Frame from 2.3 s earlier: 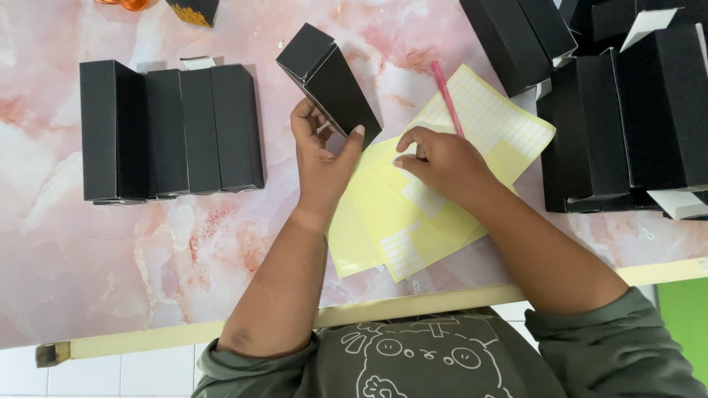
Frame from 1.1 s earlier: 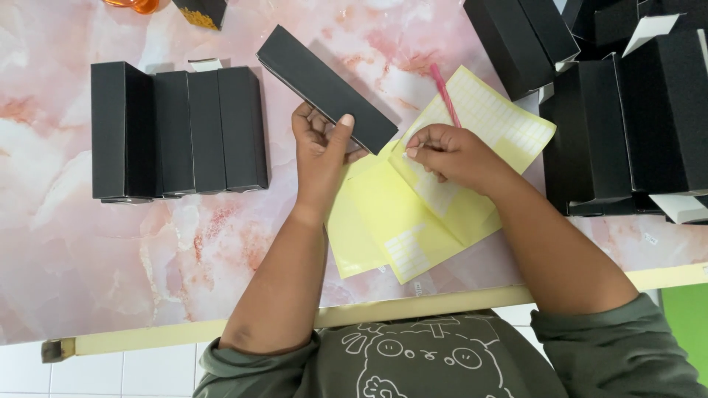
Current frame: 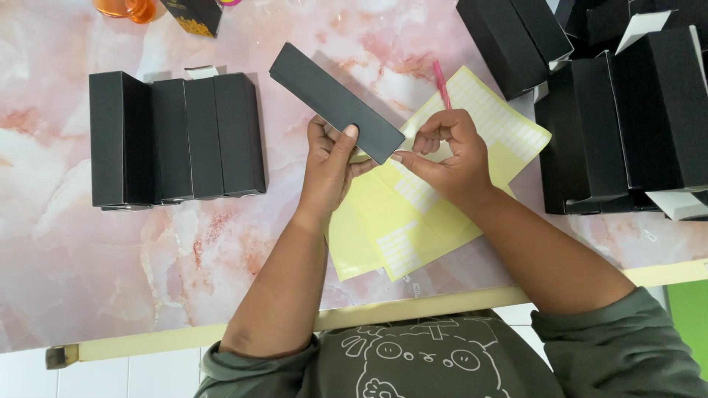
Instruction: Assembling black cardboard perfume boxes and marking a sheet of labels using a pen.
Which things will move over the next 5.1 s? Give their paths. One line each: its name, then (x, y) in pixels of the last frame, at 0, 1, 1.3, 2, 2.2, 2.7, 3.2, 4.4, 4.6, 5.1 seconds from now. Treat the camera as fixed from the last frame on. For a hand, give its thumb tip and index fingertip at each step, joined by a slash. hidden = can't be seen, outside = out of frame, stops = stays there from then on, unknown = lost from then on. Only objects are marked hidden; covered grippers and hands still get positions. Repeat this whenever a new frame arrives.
long black cardboard box: (337, 104) (435, 178) (439, 174) (438, 125) (437, 123) (270, 101) (155, 138) (134, 142) stops
left hand: (352, 128)/(339, 114) (422, 203)/(424, 159) (428, 213)/(425, 147) (415, 186)/(411, 142) (406, 185)/(407, 153) (301, 191)/(291, 178) (183, 207)/(125, 220) (177, 195)/(99, 226) (172, 198)/(96, 223) (199, 194)/(137, 202)
right hand: (396, 153)/(423, 133) (475, 96)/(477, 110) (459, 93)/(479, 105) (462, 83)/(477, 62) (457, 81)/(470, 63) (282, 41)/(283, 23) (163, 76)/(163, 62) (163, 118)/(148, 99) (170, 121)/(148, 106) (163, 115)/(147, 98)

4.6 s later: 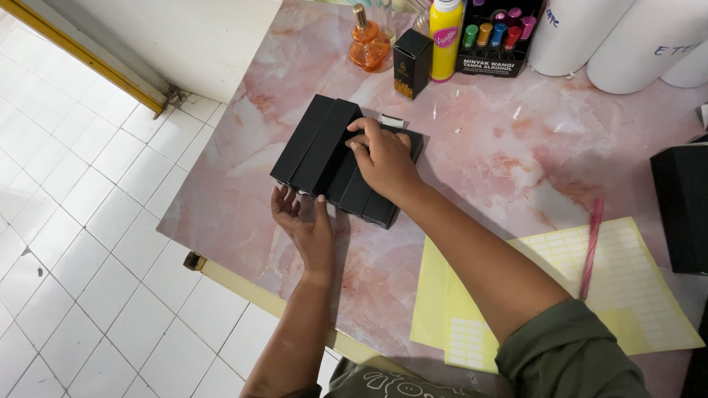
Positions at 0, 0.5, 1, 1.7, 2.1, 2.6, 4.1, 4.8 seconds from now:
long black cardboard box: outside outside outside outside outside outside (538, 234) (540, 241)
left hand: (325, 197)/(274, 189) (347, 205)/(309, 191) (505, 317)/(518, 300) (505, 234)/(509, 219) outside outside (480, 216)/(495, 209) (475, 226)/(504, 201)
right hand: (356, 145)/(350, 129) (359, 141)/(357, 126) (464, 98)/(471, 81) (507, 261)/(513, 224) outside outside (626, 245)/(617, 216) (616, 253)/(608, 224)

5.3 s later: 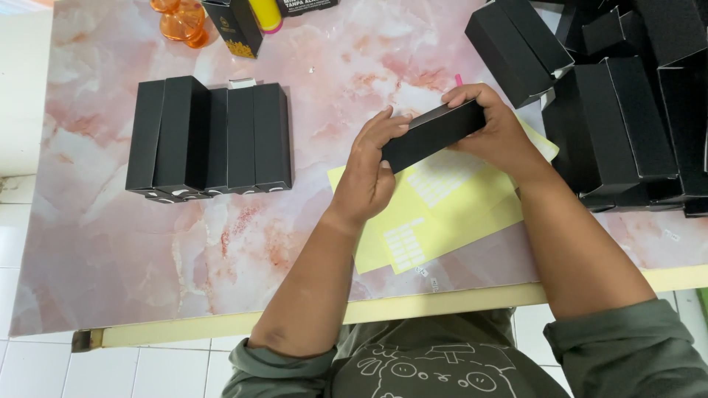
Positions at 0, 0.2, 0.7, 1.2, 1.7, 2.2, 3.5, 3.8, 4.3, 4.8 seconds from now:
long black cardboard box: (431, 135) (428, 134) (417, 134) (425, 138) (423, 143) (425, 127) (447, 144) (432, 131) (416, 119) (426, 126)
left hand: (382, 158)/(406, 128) (370, 156)/(386, 122) (394, 150)/(358, 93) (392, 140)/(387, 137) (396, 139)/(392, 137) (402, 146)/(390, 136) (428, 171)/(384, 105) (416, 157)/(370, 101) (390, 145)/(363, 97) (395, 151)/(338, 93)
right hand: (436, 149)/(452, 107) (441, 145)/(453, 105) (439, 160)/(460, 92) (438, 135)/(451, 120) (433, 143)/(437, 129) (469, 119)/(452, 94) (396, 158)/(397, 159) (414, 149)/(421, 123) (469, 107)/(464, 75) (451, 126)/(469, 100)

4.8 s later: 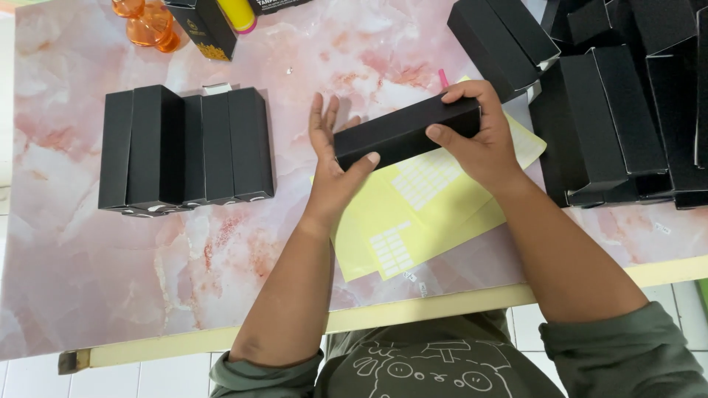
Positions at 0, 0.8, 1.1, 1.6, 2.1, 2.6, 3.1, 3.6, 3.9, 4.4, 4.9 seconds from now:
long black cardboard box: (407, 132) (413, 143) (419, 144) (428, 147) (388, 122) (387, 129) (389, 130) (413, 144) (410, 142) (417, 142) (422, 146)
left hand: (378, 157)/(315, 97) (393, 165)/(359, 110) (401, 166)/(352, 103) (408, 172)/(342, 106) (351, 146)/(301, 96) (348, 151)/(317, 102) (352, 153)/(321, 102) (368, 160)/(336, 109) (390, 157)/(380, 145) (402, 165)/(386, 143) (404, 161)/(389, 130)
right hand: (435, 128)/(453, 100) (405, 142)/(412, 144) (393, 148)/(397, 150) (376, 163)/(381, 163) (539, 95)/(502, 81) (466, 121)/(460, 103) (456, 130)/(454, 116) (424, 161)/(436, 140) (427, 149)/(433, 131) (419, 144)/(419, 143) (413, 145)/(419, 149)

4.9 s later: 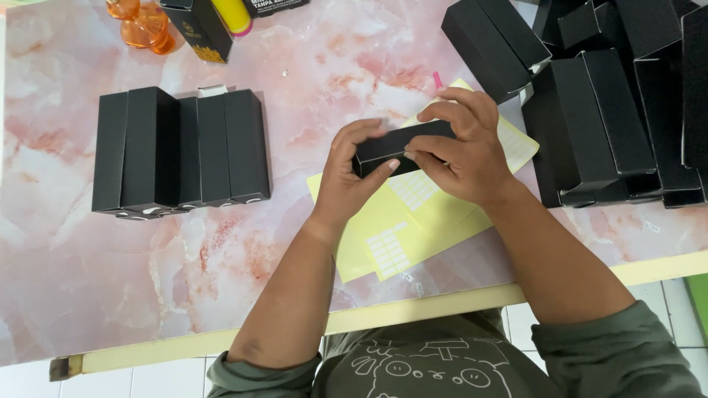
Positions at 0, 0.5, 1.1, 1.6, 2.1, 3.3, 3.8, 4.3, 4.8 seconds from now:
long black cardboard box: (416, 147) (408, 134) (392, 130) (394, 144) (405, 146) (405, 141) (408, 143) (410, 150) (404, 146)
left hand: (399, 162)/(384, 131) (344, 132)/(349, 127) (371, 151)/(338, 123) (371, 151)/(340, 125) (384, 159)/(374, 151) (380, 154)/(371, 152) (390, 162)/(378, 157) (360, 143)/(371, 150) (382, 153)/(369, 148)
right hand: (407, 146)/(413, 150) (449, 124)/(464, 71) (466, 114)/(451, 80) (423, 157)/(428, 92) (423, 149)/(430, 140) (421, 151)/(424, 137) (417, 153)/(423, 141) (418, 144)/(424, 132) (418, 167)/(421, 124)

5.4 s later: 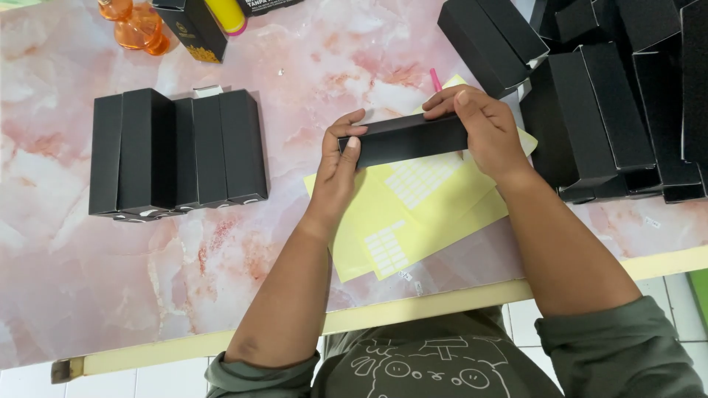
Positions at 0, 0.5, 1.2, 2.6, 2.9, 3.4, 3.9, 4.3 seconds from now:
left hand: (354, 141)/(364, 131) (377, 152)/(346, 123) (377, 153)/(345, 117) (409, 176)/(387, 133) (399, 173)/(373, 148) (394, 162)/(383, 148) (404, 173)/(388, 130) (389, 157)/(385, 138)
right hand: (457, 91)/(428, 114) (445, 150)/(430, 86) (411, 149)/(417, 131) (428, 151)/(423, 116) (401, 175)/(422, 123) (420, 150)/(426, 117) (426, 145)/(429, 111) (410, 157)/(438, 101)

